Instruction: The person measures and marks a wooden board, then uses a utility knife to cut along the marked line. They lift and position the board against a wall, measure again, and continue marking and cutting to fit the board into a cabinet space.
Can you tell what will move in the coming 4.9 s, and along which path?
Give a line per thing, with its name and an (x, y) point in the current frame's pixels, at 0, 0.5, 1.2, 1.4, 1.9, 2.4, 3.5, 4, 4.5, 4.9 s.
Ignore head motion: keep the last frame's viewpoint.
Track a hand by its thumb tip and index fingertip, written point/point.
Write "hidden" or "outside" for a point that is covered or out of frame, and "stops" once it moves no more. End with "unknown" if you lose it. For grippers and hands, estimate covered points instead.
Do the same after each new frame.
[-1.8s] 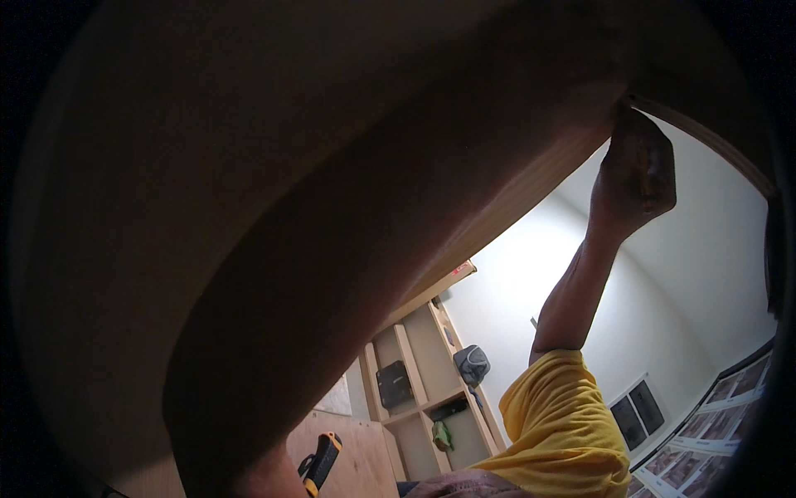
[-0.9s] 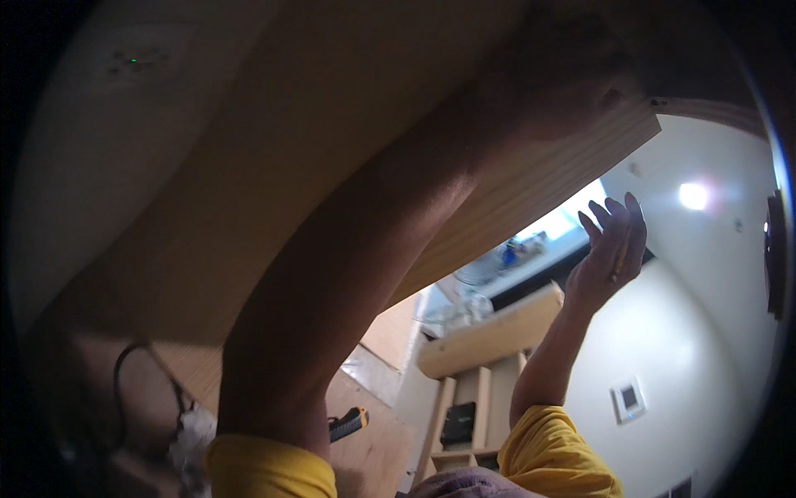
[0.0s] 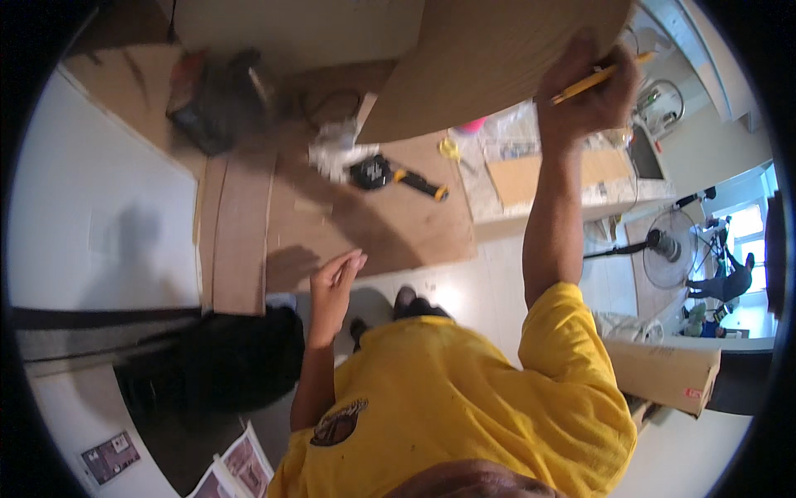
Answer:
light wood veneer sheet: (498, 62) (528, 189) (466, 246) (464, 246) (462, 241) (460, 242) (479, 227) (522, 237) (563, 221) (539, 208)
yellow pencil: (599, 77) hidden hidden hidden hidden hidden hidden (591, 390) (543, 324) (498, 250)
left hand: (355, 259)/(359, 253) outside (333, 297)/(317, 293) (332, 301)/(319, 297) (331, 304)/(323, 302) (336, 305)/(328, 301) (373, 206)/(371, 196) (467, 167)/(470, 154) (661, 119)/(669, 107) (416, 205)/(422, 182)
right hand: (581, 34)/(594, 46) (702, 251)/(708, 266) (557, 272)/(552, 269) (551, 273)/(546, 271) (577, 260)/(570, 260) (566, 259)/(560, 256) (591, 290)/(591, 287) (581, 381)/(585, 371) (516, 309)/(521, 297) (475, 228)/(480, 223)

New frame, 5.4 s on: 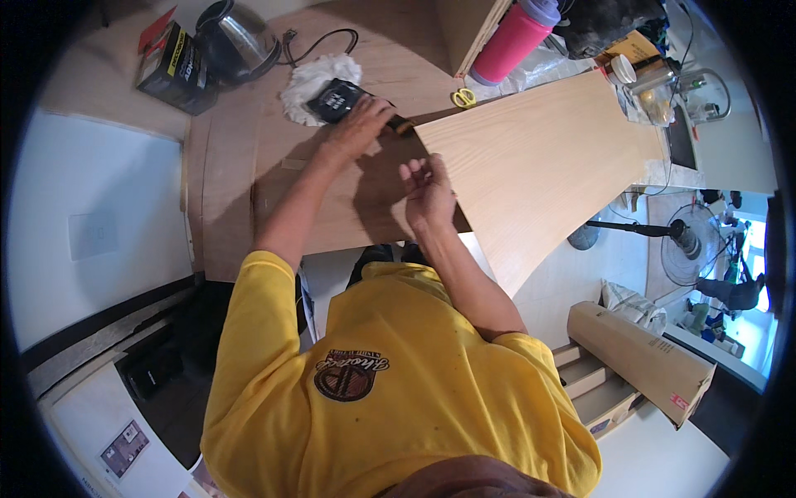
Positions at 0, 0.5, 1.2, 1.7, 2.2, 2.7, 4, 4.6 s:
light wood veneer sheet: (541, 162) (541, 140) stops
yellow pencil: (450, 224) (385, 218) (372, 166) stops
black tape measure: (336, 101) (314, 93) (316, 91) (308, 127) (303, 148) (379, 75) outside outside
black and yellow utility knife: (396, 122) (361, 100) stops
left hand: (379, 129)/(393, 113) (305, 157)/(298, 142) (305, 223)/(301, 210) (294, 140)/(302, 132) (297, 137)/(302, 129) (224, 0)/outside (337, 91)/(330, 80) (342, 87)/(334, 76)
right hand: (436, 157)/(428, 160) (364, 222)/(361, 209) (325, 112)/(333, 74) (289, 141)/(322, 107) (292, 167)/(295, 109) (363, 83)/(372, 57) outside outside

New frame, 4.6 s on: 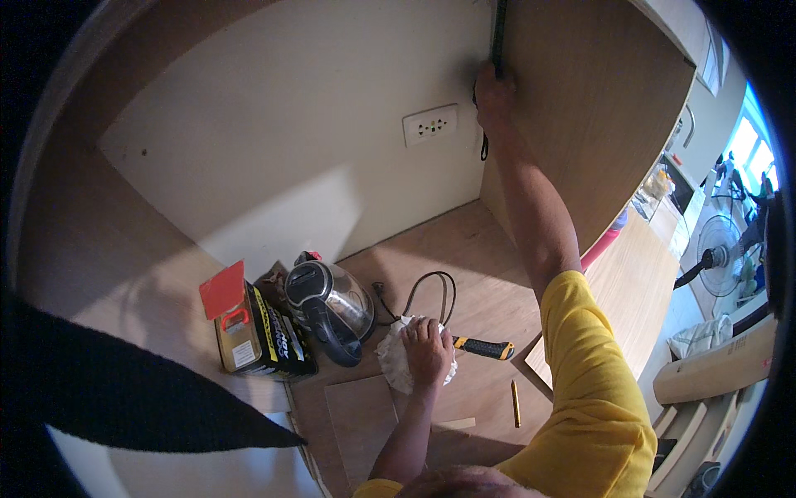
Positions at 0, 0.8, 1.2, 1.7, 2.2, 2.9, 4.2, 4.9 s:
left hand: (447, 332)/(436, 323) (448, 332)/(436, 322) (448, 332)/(436, 323) (458, 326)/(449, 317) (523, 334)/(518, 329) (529, 319)/(525, 319) (519, 316)/(517, 313) (521, 318)/(519, 314)
right hand: (484, 66)/(490, 69) (479, 62)/(493, 63) (477, 66)/(492, 63) (482, 60)/(492, 61) (488, 62)/(507, 60) (496, 58)/(515, 59) (478, 59)/(509, 63) (479, 59)/(508, 59)

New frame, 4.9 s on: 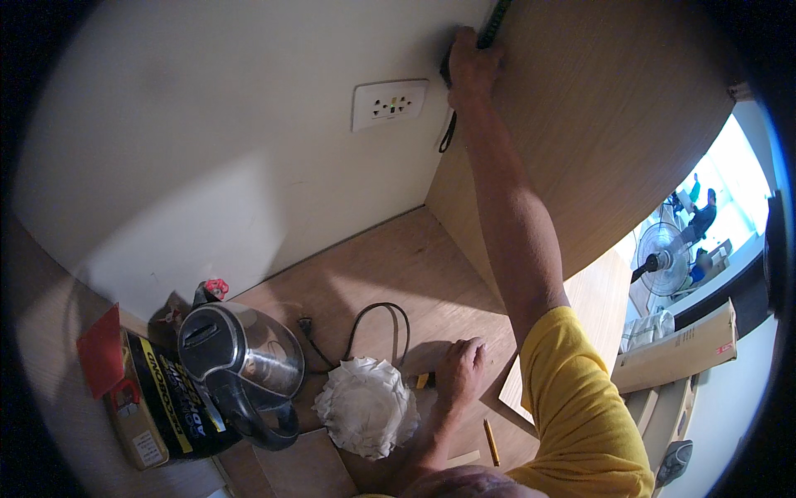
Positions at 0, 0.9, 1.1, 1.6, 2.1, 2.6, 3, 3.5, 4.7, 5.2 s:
yellow pencil: (491, 442) (491, 442) (491, 442) (491, 442) (491, 442) (491, 442) (491, 442) (491, 442) hidden (581, 469)
black tape measure: (455, 65) (458, 65) (457, 65) (458, 66) (476, 58) (497, 49) (490, 51) (542, 226) outside outside
left hand: (483, 347)/(480, 341) (486, 349)/(483, 342) (487, 349)/(483, 344) (487, 349)/(483, 344) (487, 346)/(483, 341) (493, 342)/(488, 338) (498, 342)/(492, 337) (489, 335)/(487, 332) outside outside
right hand: (456, 37)/(486, 45) (465, 35)/(494, 46) (464, 35)/(495, 46) (464, 32)/(497, 45) (469, 35)/(483, 39) (490, 47)/(497, 30) (496, 13)/(480, 25) (561, 182)/(531, 189) (465, 468)/(463, 442) (563, 492)/(561, 486)

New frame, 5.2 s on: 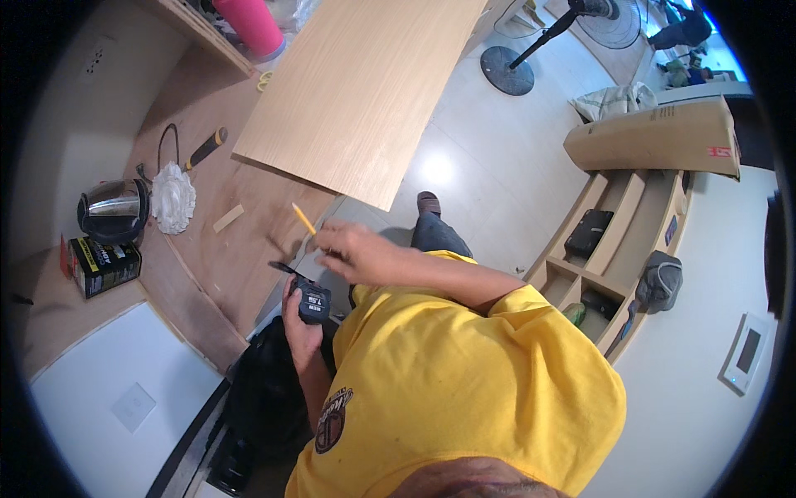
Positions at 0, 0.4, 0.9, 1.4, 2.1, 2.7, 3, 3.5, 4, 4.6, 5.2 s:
light wood veneer sheet: (363, 81) (363, 81) (363, 81) (363, 81) (363, 81) (363, 81) (363, 81) (351, 79) (368, 99) (327, 109) (327, 109)
yellow pencil: (306, 222) (497, 138) (556, 124) hidden hidden (409, 192) (422, 151) (442, 41) (494, 97) (504, 89) (491, 104)
black tape measure: (312, 303) (381, 295) (382, 296) (376, 319) (364, 301) (386, 206) (401, 169) (435, 80) (481, 127) (482, 119) (485, 172)
left hand: (297, 293)/(297, 274) (370, 279)/(364, 273) (382, 282)/(371, 277) (386, 312)/(372, 311) (373, 295)/(354, 289) (376, 204)/(360, 193) (375, 197)/(367, 181) (331, 211)/(330, 210) (339, 247)/(346, 244) (217, 165)/(203, 160) (246, 98)/(235, 88)
right hand: (326, 258)/(309, 246) (493, 153)/(498, 128) (540, 135)/(527, 130) (721, 331)/(716, 342) (598, 126)/(590, 132) (391, 200)/(375, 185) (407, 169)/(380, 149) (432, 46)/(399, 70) (484, 98)/(459, 109) (497, 92)/(462, 101) (503, 142)/(476, 150)

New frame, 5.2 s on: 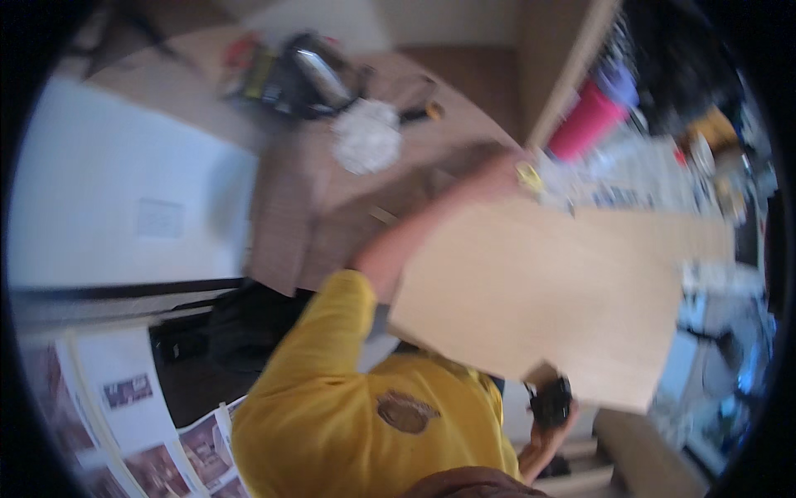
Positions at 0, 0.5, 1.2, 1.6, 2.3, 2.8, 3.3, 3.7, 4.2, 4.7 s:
yellow pencil: (604, 374) (592, 371) (604, 361) (472, 339) (495, 310) (449, 301) (457, 301) (543, 306) (567, 301) (561, 316)
black tape measure: (550, 401) (560, 373) (573, 354) (449, 335) (504, 306) (463, 305) (471, 304) (553, 311) (576, 306) (569, 319)
yellow-handled scissors: (529, 177) (474, 159) (414, 134) hidden hidden hidden hidden hidden hidden hidden
left hand: (503, 157)/(504, 136) (459, 166)/(463, 154) (380, 212)/(380, 200) (411, 334)/(418, 324) (371, 278)/(370, 276) (383, 289)/(384, 280) (385, 288)/(386, 277) (386, 284)/(386, 275) (401, 283)/(394, 271) (404, 275)/(396, 269)
right hand: (579, 402)/(563, 382) (586, 366)/(568, 350) (600, 353)/(584, 332) (445, 354)/(456, 317) (493, 319)/(489, 292) (451, 316)/(453, 296) (461, 315)/(462, 293) (544, 319)/(541, 294) (568, 315)/(566, 291) (561, 325)/(561, 300)

